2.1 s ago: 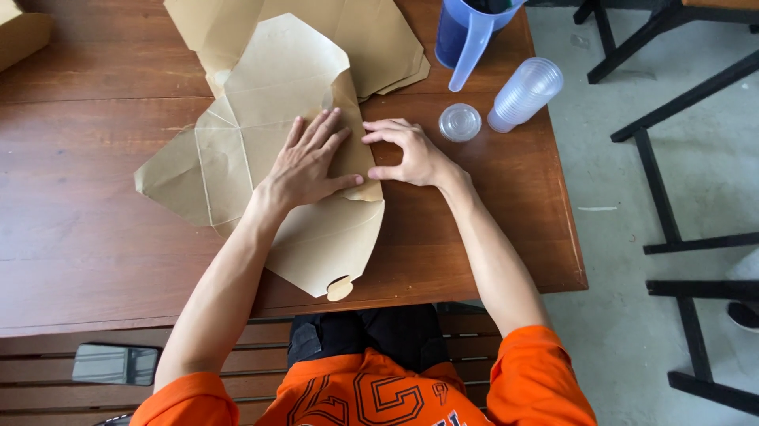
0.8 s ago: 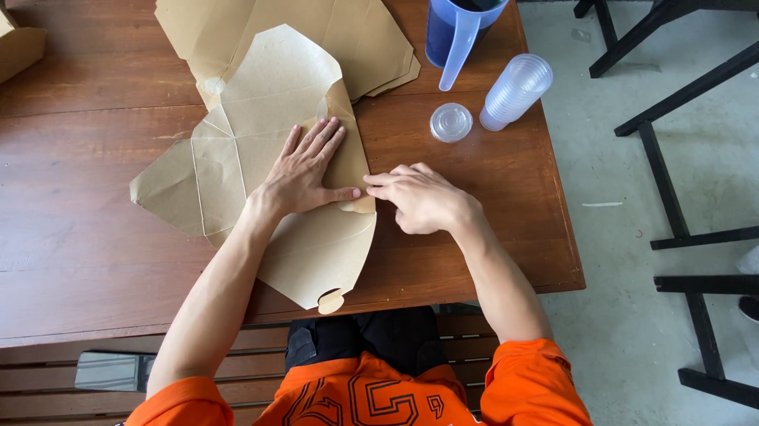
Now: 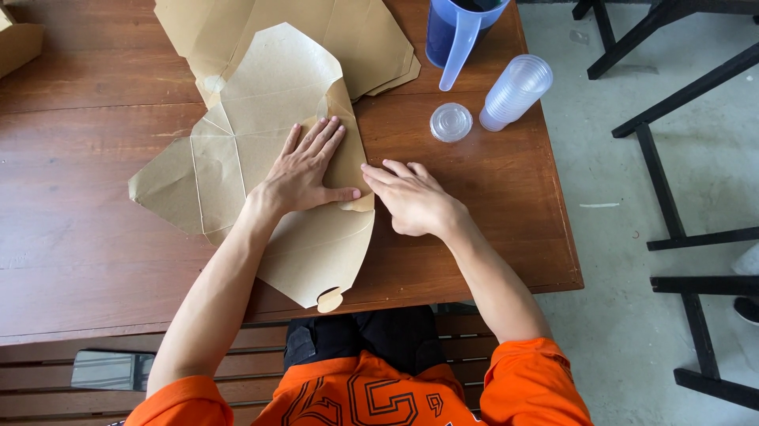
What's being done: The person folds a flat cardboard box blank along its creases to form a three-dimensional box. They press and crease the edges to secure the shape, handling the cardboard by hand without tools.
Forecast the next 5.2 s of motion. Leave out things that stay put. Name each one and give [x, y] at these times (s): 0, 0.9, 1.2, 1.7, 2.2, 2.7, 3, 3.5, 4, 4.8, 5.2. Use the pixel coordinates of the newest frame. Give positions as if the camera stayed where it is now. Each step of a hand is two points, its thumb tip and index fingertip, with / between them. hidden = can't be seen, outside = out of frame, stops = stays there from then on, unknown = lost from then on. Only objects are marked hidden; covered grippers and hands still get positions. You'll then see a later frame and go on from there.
right hand: [409, 212]/[366, 175] [400, 184]/[362, 152] [391, 174]/[361, 145] [383, 157]/[358, 130] [379, 153]/[355, 121] [373, 171]/[370, 162] [372, 191]/[380, 184] [363, 173]/[372, 165] [369, 182]/[369, 184] [406, 209]/[374, 196] [407, 208]/[371, 179]

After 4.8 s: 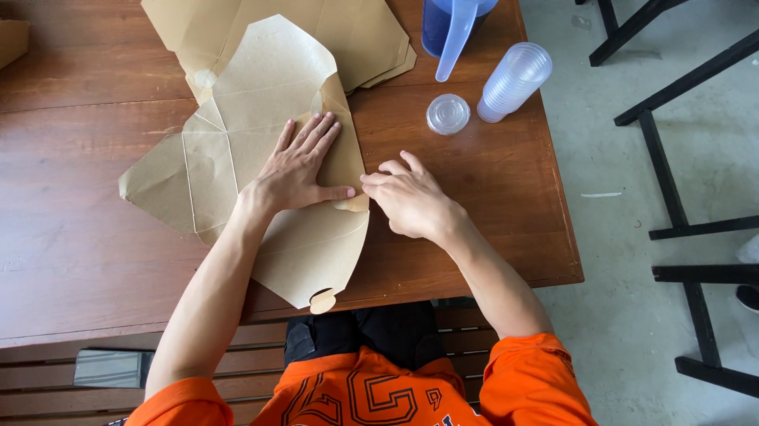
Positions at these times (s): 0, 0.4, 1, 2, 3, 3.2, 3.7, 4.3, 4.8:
left hand: [356, 199]/[337, 127] [357, 200]/[338, 128] [356, 185]/[339, 129] stops
right hand: [401, 206]/[368, 192] [402, 204]/[365, 174] [395, 180]/[359, 154] [378, 143]/[345, 117] [407, 192]/[373, 190] [406, 200]/[372, 190] [401, 200]/[369, 176] [397, 183]/[365, 159] [390, 171]/[358, 145]

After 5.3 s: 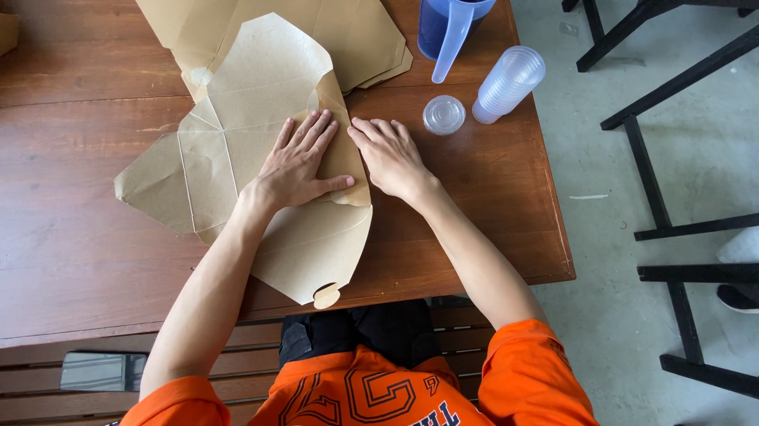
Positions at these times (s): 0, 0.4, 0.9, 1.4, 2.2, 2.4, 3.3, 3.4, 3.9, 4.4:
right hand: [381, 157]/[351, 130] [378, 152]/[349, 123] [347, 134]/[343, 113] [353, 173]/[360, 138] [356, 190]/[385, 179] [359, 188]/[385, 178] [361, 169]/[382, 171] [359, 166]/[381, 169] [366, 163]/[369, 161] [392, 177]/[369, 190]

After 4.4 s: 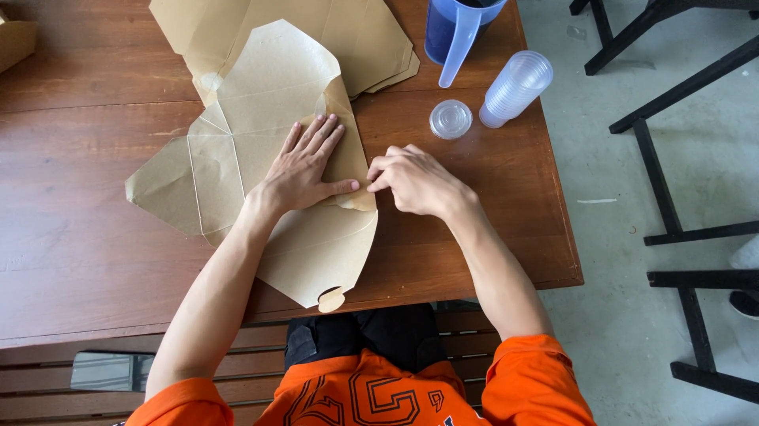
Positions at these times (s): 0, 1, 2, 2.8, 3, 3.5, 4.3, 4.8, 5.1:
right hand: [398, 181]/[374, 193] [409, 206]/[372, 191] [399, 181]/[362, 155] [381, 155]/[355, 130] [378, 149]/[354, 126] [367, 139]/[352, 119] [370, 193]/[379, 158] [364, 174]/[378, 162] [365, 156]/[375, 152]

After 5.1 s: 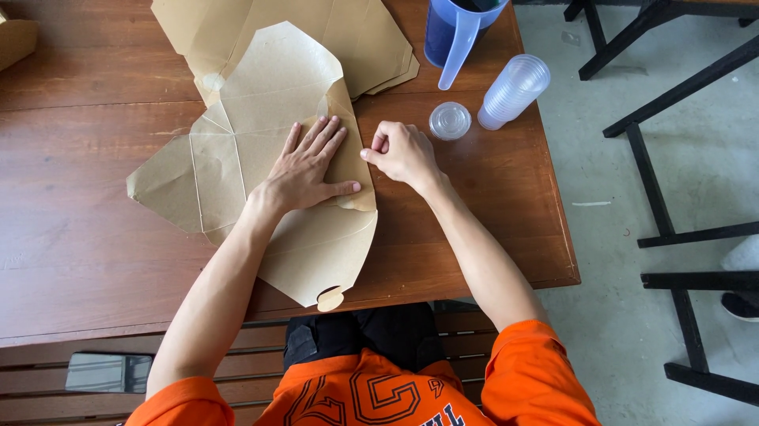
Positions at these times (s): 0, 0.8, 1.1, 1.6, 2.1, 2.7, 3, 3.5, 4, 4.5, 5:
right hand: [366, 155]/[376, 152] [364, 133]/[379, 143] [363, 130]/[381, 143] [378, 157]/[367, 163] [389, 185]/[376, 193] [408, 208]/[371, 183] [404, 198]/[370, 172] [394, 179]/[362, 148] [385, 166]/[358, 134] [379, 152]/[355, 125] [381, 150]/[355, 118]

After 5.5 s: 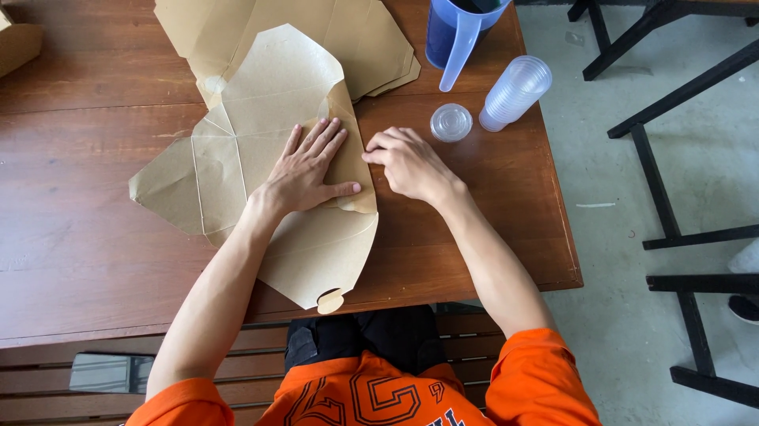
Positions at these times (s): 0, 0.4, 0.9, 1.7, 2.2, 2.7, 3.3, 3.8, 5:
right hand: [391, 160]/[372, 163] [390, 183]/[376, 193] [406, 201]/[375, 193] [406, 210]/[372, 182] [397, 198]/[367, 165] [380, 176]/[362, 155] [370, 168]/[361, 144] [366, 157]/[359, 133] [355, 145]/[356, 122]

